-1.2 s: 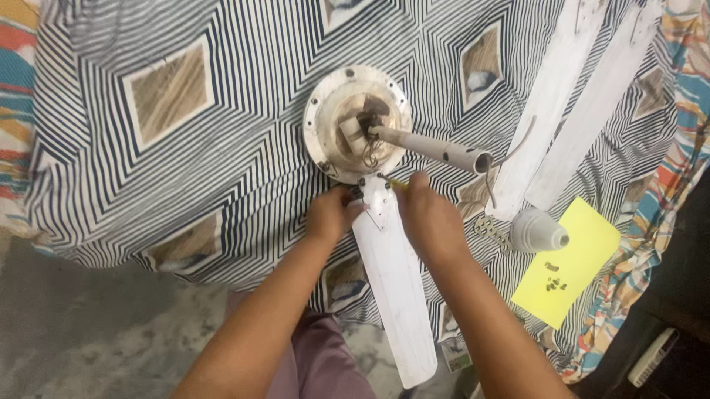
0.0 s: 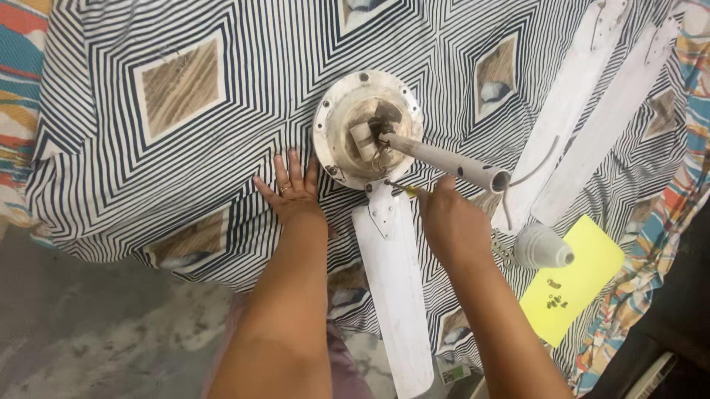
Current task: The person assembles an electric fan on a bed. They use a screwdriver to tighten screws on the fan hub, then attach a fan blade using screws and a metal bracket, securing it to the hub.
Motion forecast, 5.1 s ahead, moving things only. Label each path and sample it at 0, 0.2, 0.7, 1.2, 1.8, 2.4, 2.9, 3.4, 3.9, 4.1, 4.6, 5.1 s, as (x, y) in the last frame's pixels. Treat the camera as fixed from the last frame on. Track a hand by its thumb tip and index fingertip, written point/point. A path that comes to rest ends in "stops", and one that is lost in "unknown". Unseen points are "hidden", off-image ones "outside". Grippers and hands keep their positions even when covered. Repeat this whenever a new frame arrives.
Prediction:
yellow-handled screwdriver: (414, 192) (414, 197) (414, 202) (407, 203) (407, 199) (413, 196) (409, 197) (403, 193) (406, 195) (393, 201) hidden hidden
left hand: (334, 240)/(311, 157) (335, 239)/(310, 156) (335, 241)/(312, 171) (440, 170)/(429, 153) (431, 149)/(426, 153) (430, 145)/(427, 146) (433, 143)/(432, 146) (438, 143)/(434, 145) (439, 146)/(435, 148) (426, 157)/(424, 159) (422, 176)/(415, 175) (435, 160)/(430, 160)
right hand: (418, 194)/(443, 197) (421, 202)/(438, 203) (416, 208)/(432, 209) (414, 211)/(425, 211) (407, 208)/(422, 211) (417, 198)/(432, 202) (413, 197)/(424, 200) (402, 186)/(415, 185) (407, 194)/(418, 185) (406, 211)/(407, 201) (392, 223)/(387, 211) (396, 215)/(398, 211)

